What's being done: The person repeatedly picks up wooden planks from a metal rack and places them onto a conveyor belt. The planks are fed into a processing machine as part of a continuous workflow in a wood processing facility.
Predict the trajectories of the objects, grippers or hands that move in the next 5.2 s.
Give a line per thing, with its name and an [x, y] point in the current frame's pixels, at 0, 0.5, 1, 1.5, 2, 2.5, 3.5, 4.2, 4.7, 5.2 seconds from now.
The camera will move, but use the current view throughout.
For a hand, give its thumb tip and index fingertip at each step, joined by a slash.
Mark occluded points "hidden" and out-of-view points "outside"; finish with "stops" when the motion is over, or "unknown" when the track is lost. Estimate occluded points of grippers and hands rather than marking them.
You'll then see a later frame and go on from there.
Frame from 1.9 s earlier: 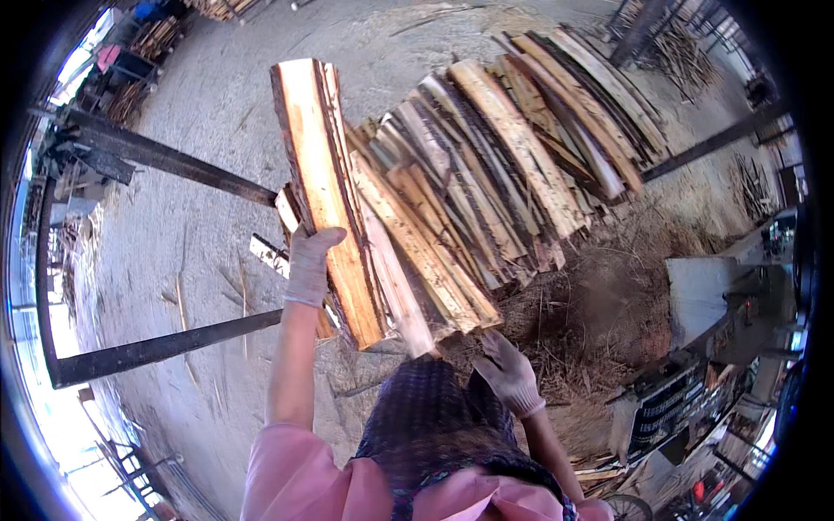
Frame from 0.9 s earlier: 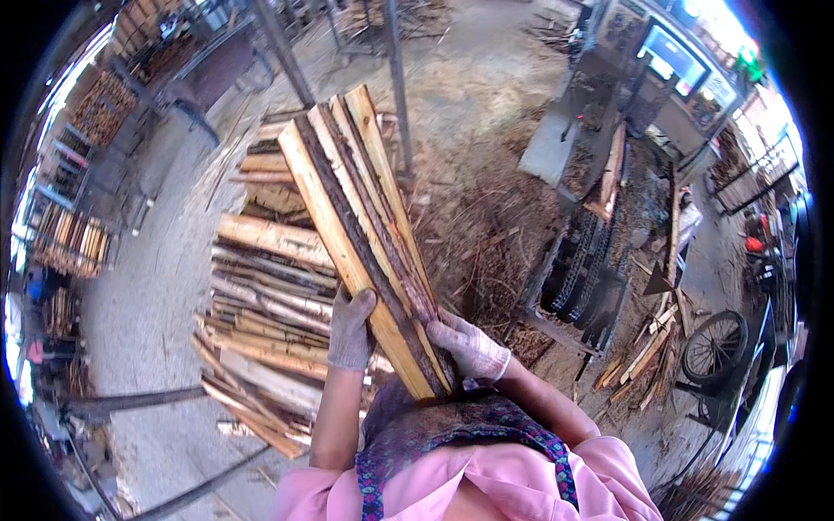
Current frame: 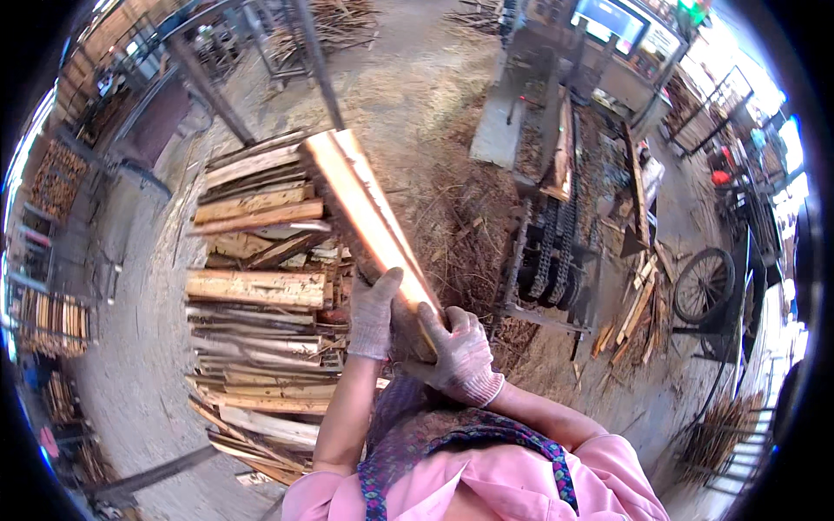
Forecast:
bundle of bark-edged planks: [378, 241] [500, 187] [579, 163] [559, 153] [551, 150] hidden hidden hidden hidden hidden
pale wide plank with a knot: [271, 427] [271, 427] [271, 427] [271, 427] [271, 427] [271, 427] [250, 426] [253, 428] [252, 431] [243, 434]
orange plank with reddish bark edge: hidden hidden hidden hidden hidden [240, 429] [227, 436] [245, 446] [234, 455] [246, 442]
left hand: [395, 271]/[384, 262] [516, 206]/[498, 190] [438, 294]/[421, 275] [425, 320]/[421, 312] [430, 299]/[429, 296] [356, 396]/[353, 397] [292, 440]/[287, 454] [323, 456]/[320, 454] [320, 460]/[314, 462] [322, 451]/[319, 447]
right hand: [414, 364]/[430, 301] [517, 274]/[544, 232] [583, 153]/[583, 162] [563, 121]/[571, 137] [549, 128]/[565, 122] [545, 194]/[555, 169] [335, 435]/[320, 406] [320, 428]/[311, 413] [326, 439]/[311, 411] [313, 452]/[303, 430]

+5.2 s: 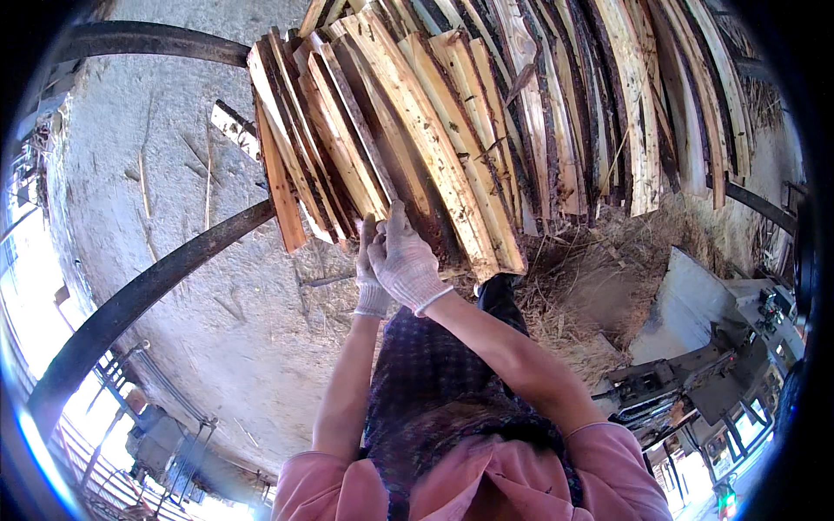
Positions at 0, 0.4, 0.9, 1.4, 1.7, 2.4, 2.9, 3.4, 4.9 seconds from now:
pale wide plank with a knot: [357, 130] [338, 152] [397, 207] [709, 385] [659, 478] hidden hidden hidden [704, 438]
dark reddish bark slab: [397, 150] [397, 150] [397, 150] [397, 150] [397, 150] [397, 150] [389, 149] [517, 161] [673, 430]
left hand: [372, 235]/[365, 215] [376, 215]/[356, 207] [404, 275]/[395, 251] [597, 357]/[598, 316] [577, 317]/[575, 300] [433, 256]/[396, 249] [433, 237]/[411, 234] [470, 335]/[456, 308] [653, 420]/[664, 384]
right hand: [376, 242]/[400, 201] [373, 266]/[377, 242] [441, 274]/[447, 232] [651, 402]/[658, 390] [649, 470]/[643, 464] [695, 405]/[696, 392] [689, 429]/[696, 419] [443, 300]/[494, 243] [662, 440]/[676, 424]

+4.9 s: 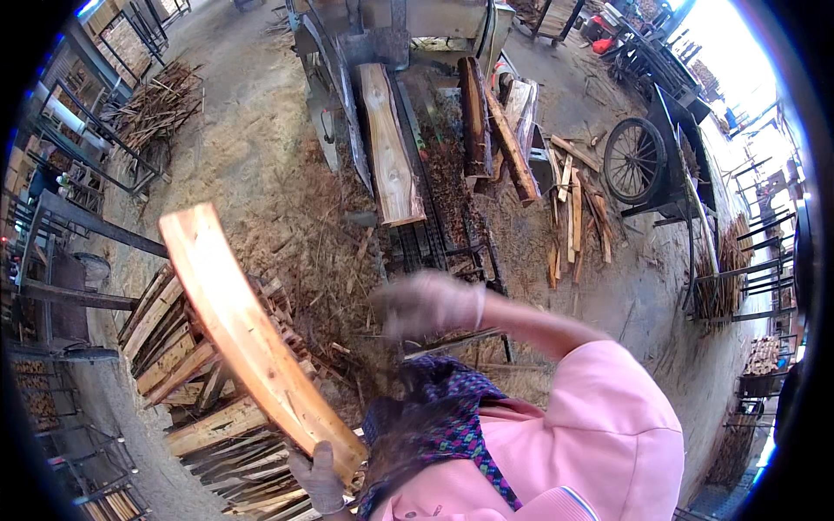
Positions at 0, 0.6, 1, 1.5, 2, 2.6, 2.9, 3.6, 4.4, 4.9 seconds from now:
smooth golden plank: [254, 339] [447, 169] [395, 131] [375, 133] [301, 301] stops
stack of wide speckled planks: [215, 427] [215, 427] [215, 427] [215, 427] [215, 427] [211, 429] [204, 447] [242, 479] [260, 485] [221, 448]
left hand: [324, 443]/[305, 424] [345, 391]/[337, 373] [338, 441]/[337, 433] [346, 449]/[349, 444] [340, 470]/[344, 463] [360, 517]/[363, 511] [306, 499]/[310, 490] [271, 484]/[276, 460] [303, 487]/[301, 485] [301, 460]/[272, 462]
right hand: [394, 317]/[379, 275] [443, 192]/[443, 179] [387, 139]/[396, 128] [383, 139]/[400, 125] [370, 302]/[353, 267] [250, 386]/[260, 370] [253, 413]/[258, 384] [285, 472]/[281, 437] [295, 482]/[289, 456] [278, 468]/[265, 432]

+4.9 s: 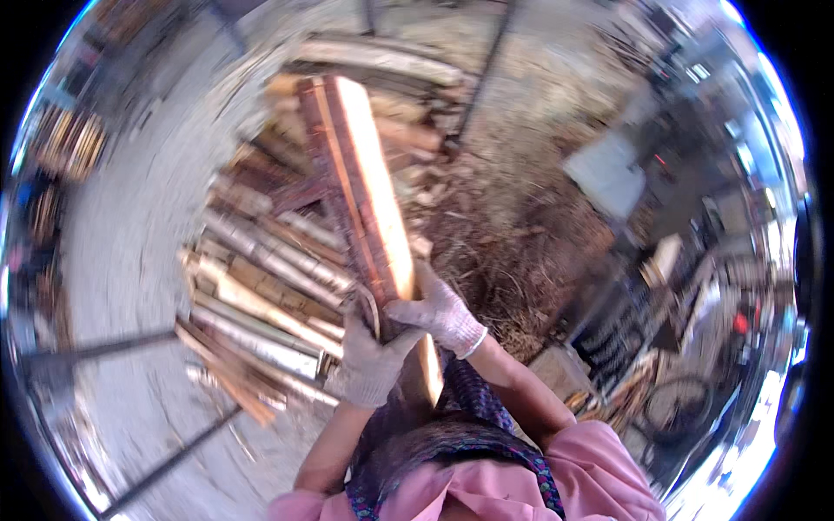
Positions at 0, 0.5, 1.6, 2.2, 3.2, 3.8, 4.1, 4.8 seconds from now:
stack of wide speckled planks: [375, 228] [705, 290] [661, 217] [674, 247] stops
narrow rounded orange slab: [344, 122] [344, 122] [344, 122] [344, 122] [320, 166] [340, 118] [396, 116] [684, 320]
tan plank with dark bark side: [337, 177] [337, 177] [337, 177] [337, 177] [337, 177] [344, 203] [329, 283] [404, 214]
left hand: [416, 331]/[365, 297] [618, 364]/[633, 297] [439, 344]/[437, 340] [416, 331]/[406, 324] [355, 235]/[326, 214] [317, 250]/[305, 240] [307, 355]/[311, 350] [410, 343]/[400, 321]
right hand: [384, 312]/[395, 265] [653, 324]/[649, 298] [661, 213]/[662, 222] [614, 266]/[642, 231] [397, 196]/[400, 197] [436, 198]/[428, 205] [448, 244]/[437, 245] [597, 413]/[592, 399]

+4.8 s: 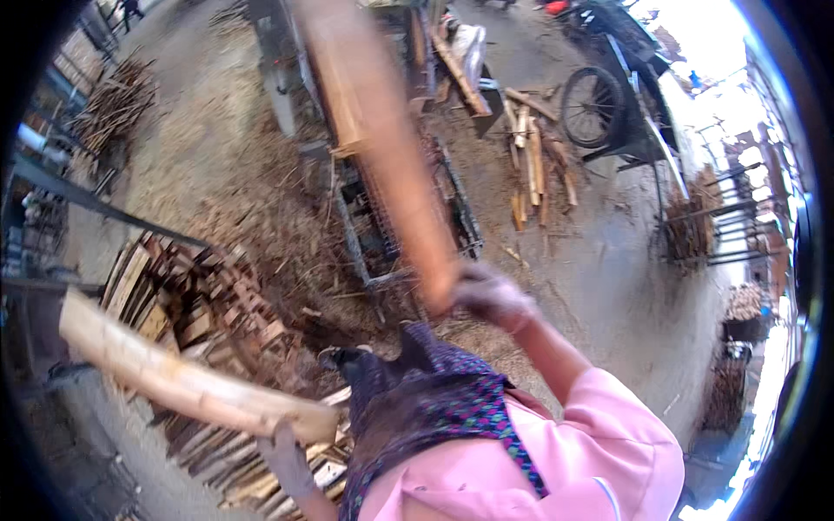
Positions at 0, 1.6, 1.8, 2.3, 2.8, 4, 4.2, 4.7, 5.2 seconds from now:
tan plank with dark bark side: [189, 380] [365, 70] stops
wide pale plank with dark bark edge: [123, 292] [123, 292] [123, 292] [123, 292] [123, 300] [170, 330] [173, 337] [181, 263] [301, 216]
pale cream plank: hidden hidden hidden hidden hidden [190, 352] [195, 365] [203, 379] [221, 308]
pale plank with brown edge: hidden hidden hidden hidden hidden [173, 358] [180, 376] [174, 389] [168, 356]
left hand: [282, 422]/[273, 413] [296, 411]/[297, 405] [265, 400]/[268, 393] [223, 394]/[227, 384] [219, 396]/[224, 389] [199, 355]/[209, 350] [211, 378]/[219, 369] [216, 402]/[223, 384] [233, 340]/[249, 314]
right hand: [452, 298]/[439, 290] [505, 216]/[503, 202] [332, 295]/[327, 271] [177, 280]/[160, 246] [143, 267]/[133, 246] [189, 331]/[204, 325] [197, 339]/[205, 325] [221, 270]/[234, 290] [339, 240]/[331, 270]

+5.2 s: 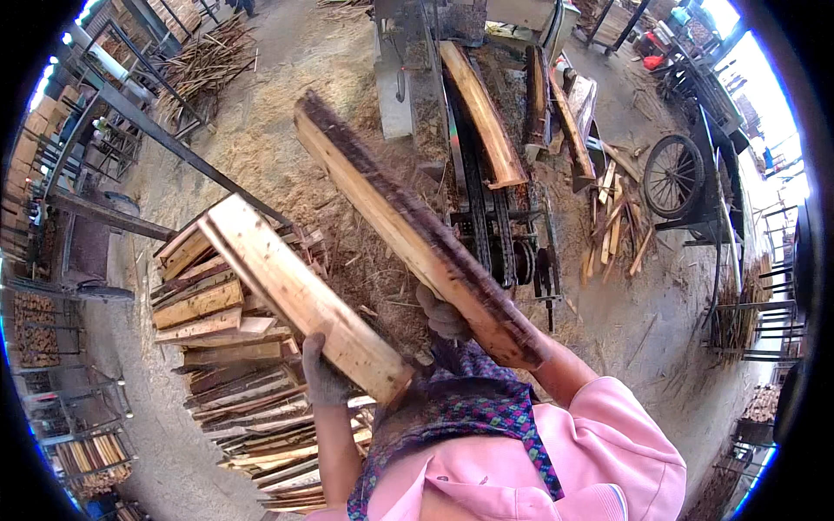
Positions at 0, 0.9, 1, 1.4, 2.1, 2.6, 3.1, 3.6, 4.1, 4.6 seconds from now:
wide pale plank with dark bark edge: [417, 237] [399, 219] [449, 222] [568, 142] [556, 190] [535, 174] [463, 110] [467, 100] stops
pale cream plank: [306, 300] [346, 280] [338, 266] [303, 316] [290, 346] [294, 333] [283, 395] [276, 351] [320, 177] [387, 182]
pale plank with brown edge: [232, 328] [276, 227] [270, 225] [247, 295] [244, 336] [248, 318] [236, 387] [226, 349] [269, 187] [339, 214]
left hand: [315, 334]/[330, 310] [327, 316]/[352, 268] [328, 316]/[349, 266] [303, 350]/[324, 314] [285, 367]/[291, 335] [292, 359]/[303, 331] [288, 418]/[295, 401] [284, 382]/[285, 354] [370, 274]/[350, 253] [386, 258]/[383, 250]
right hand: [446, 268]/[430, 292] [485, 328]/[475, 274] [508, 292]/[498, 247] [568, 146]/[575, 134] [567, 193]/[565, 180] [545, 179]/[546, 160] [463, 104]/[478, 109] [458, 129]/[471, 110] [397, 324]/[400, 262] [446, 247]/[439, 234]

